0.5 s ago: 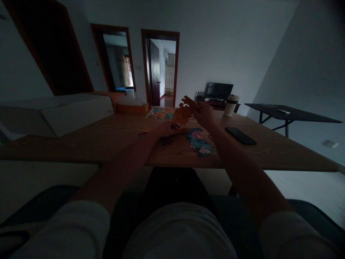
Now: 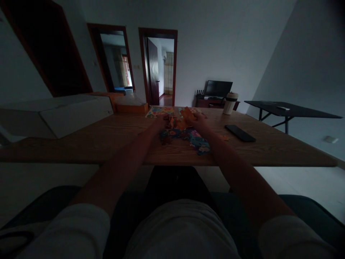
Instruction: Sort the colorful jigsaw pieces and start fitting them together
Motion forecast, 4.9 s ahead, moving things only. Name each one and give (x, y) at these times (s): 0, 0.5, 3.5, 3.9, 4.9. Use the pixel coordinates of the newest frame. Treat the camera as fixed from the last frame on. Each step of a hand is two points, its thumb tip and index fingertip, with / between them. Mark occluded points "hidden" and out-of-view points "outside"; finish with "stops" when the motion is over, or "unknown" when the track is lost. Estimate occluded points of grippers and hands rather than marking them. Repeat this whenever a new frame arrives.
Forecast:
blue jigsaw puzzle with orange-backed pieces: (182, 125) (182, 129) (182, 134) stops
right hand: (185, 119)/(186, 116) (184, 123)/(185, 119) (187, 122)/(189, 118) (182, 125)/(183, 124) (183, 138)/(181, 129)

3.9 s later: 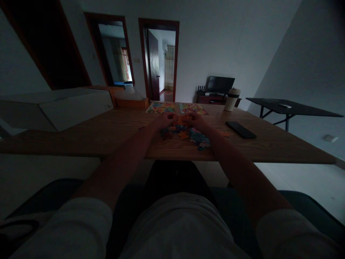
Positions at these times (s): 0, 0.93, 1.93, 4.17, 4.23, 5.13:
blue jigsaw puzzle with orange-backed pieces: (181, 128) (181, 130) (190, 131) (189, 120) (189, 120) (186, 117)
left hand: (178, 120)/(178, 121) (176, 133)/(176, 130) (177, 132)/(175, 129) unknown
right hand: (182, 121)/(183, 120) (183, 134)/(181, 125) (201, 119)/(202, 121) (196, 108)/(195, 110) (195, 108)/(194, 110) (195, 109)/(199, 101)

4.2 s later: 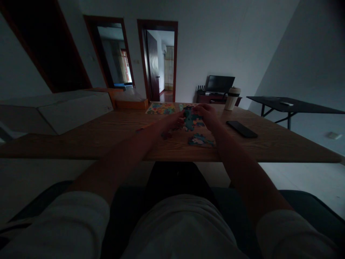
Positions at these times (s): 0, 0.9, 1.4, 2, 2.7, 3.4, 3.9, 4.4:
blue jigsaw puzzle with orange-backed pieces: (189, 119) (186, 117) (186, 119) (186, 120) (183, 121) (184, 122) (188, 128) (196, 136)
right hand: (195, 107)/(194, 109) (195, 108)/(199, 100) (193, 113)/(195, 107) (190, 113)/(191, 112) (185, 120)/(186, 121) (190, 122)/(194, 124) (195, 130)/(199, 130) (207, 146)/(205, 140)

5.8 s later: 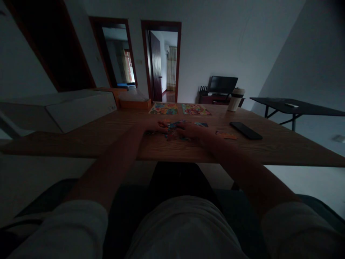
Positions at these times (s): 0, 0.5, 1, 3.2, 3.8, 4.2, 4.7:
blue jigsaw puzzle with orange-backed pieces: (175, 130) (174, 130) (175, 130) (180, 122) stops
left hand: (168, 131)/(167, 127) (156, 123)/(156, 122) (160, 128)/(158, 128) (176, 122)/(176, 120) stops
right hand: (177, 130)/(174, 126) (189, 130)/(191, 127) (188, 129)/(188, 129) (188, 116)/(188, 117) (184, 118)/(186, 119) (183, 120)/(183, 120) (183, 120)/(184, 122)

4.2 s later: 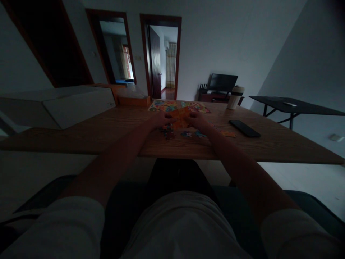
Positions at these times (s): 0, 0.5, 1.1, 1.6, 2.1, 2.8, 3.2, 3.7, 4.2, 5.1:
blue jigsaw puzzle with orange-backed pieces: (181, 120) (181, 121) (179, 125) (180, 126) (180, 127) (180, 127) (183, 128) (179, 129) stops
left hand: (176, 121)/(175, 121) (176, 120)/(175, 121) (170, 114)/(169, 114) stops
right hand: (183, 118)/(182, 118) (183, 118)/(183, 120) (191, 112)/(190, 112) (196, 112)/(195, 114) (196, 113)/(194, 113) (189, 115)/(187, 116) (195, 111)/(192, 111) (183, 130)/(184, 129) (185, 129)/(186, 130) (198, 121)/(200, 121)

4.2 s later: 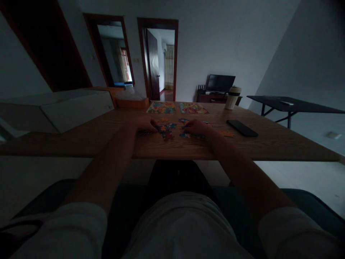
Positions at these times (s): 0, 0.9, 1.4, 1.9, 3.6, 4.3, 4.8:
blue jigsaw puzzle with orange-backed pieces: (177, 129) (178, 129) (181, 130) (182, 131) stops
left hand: (157, 132)/(157, 128) (158, 115)/(158, 115) (160, 128)/(163, 125) (163, 128)/(164, 127) (164, 127)/(164, 126) (163, 133)/(165, 128) (165, 133)/(164, 126)
right hand: (184, 130)/(185, 131) (197, 122)/(199, 122) (192, 126)/(192, 125) (194, 126)/(194, 124) (194, 120)/(195, 116) (196, 118)/(197, 117) (197, 119)/(196, 119)

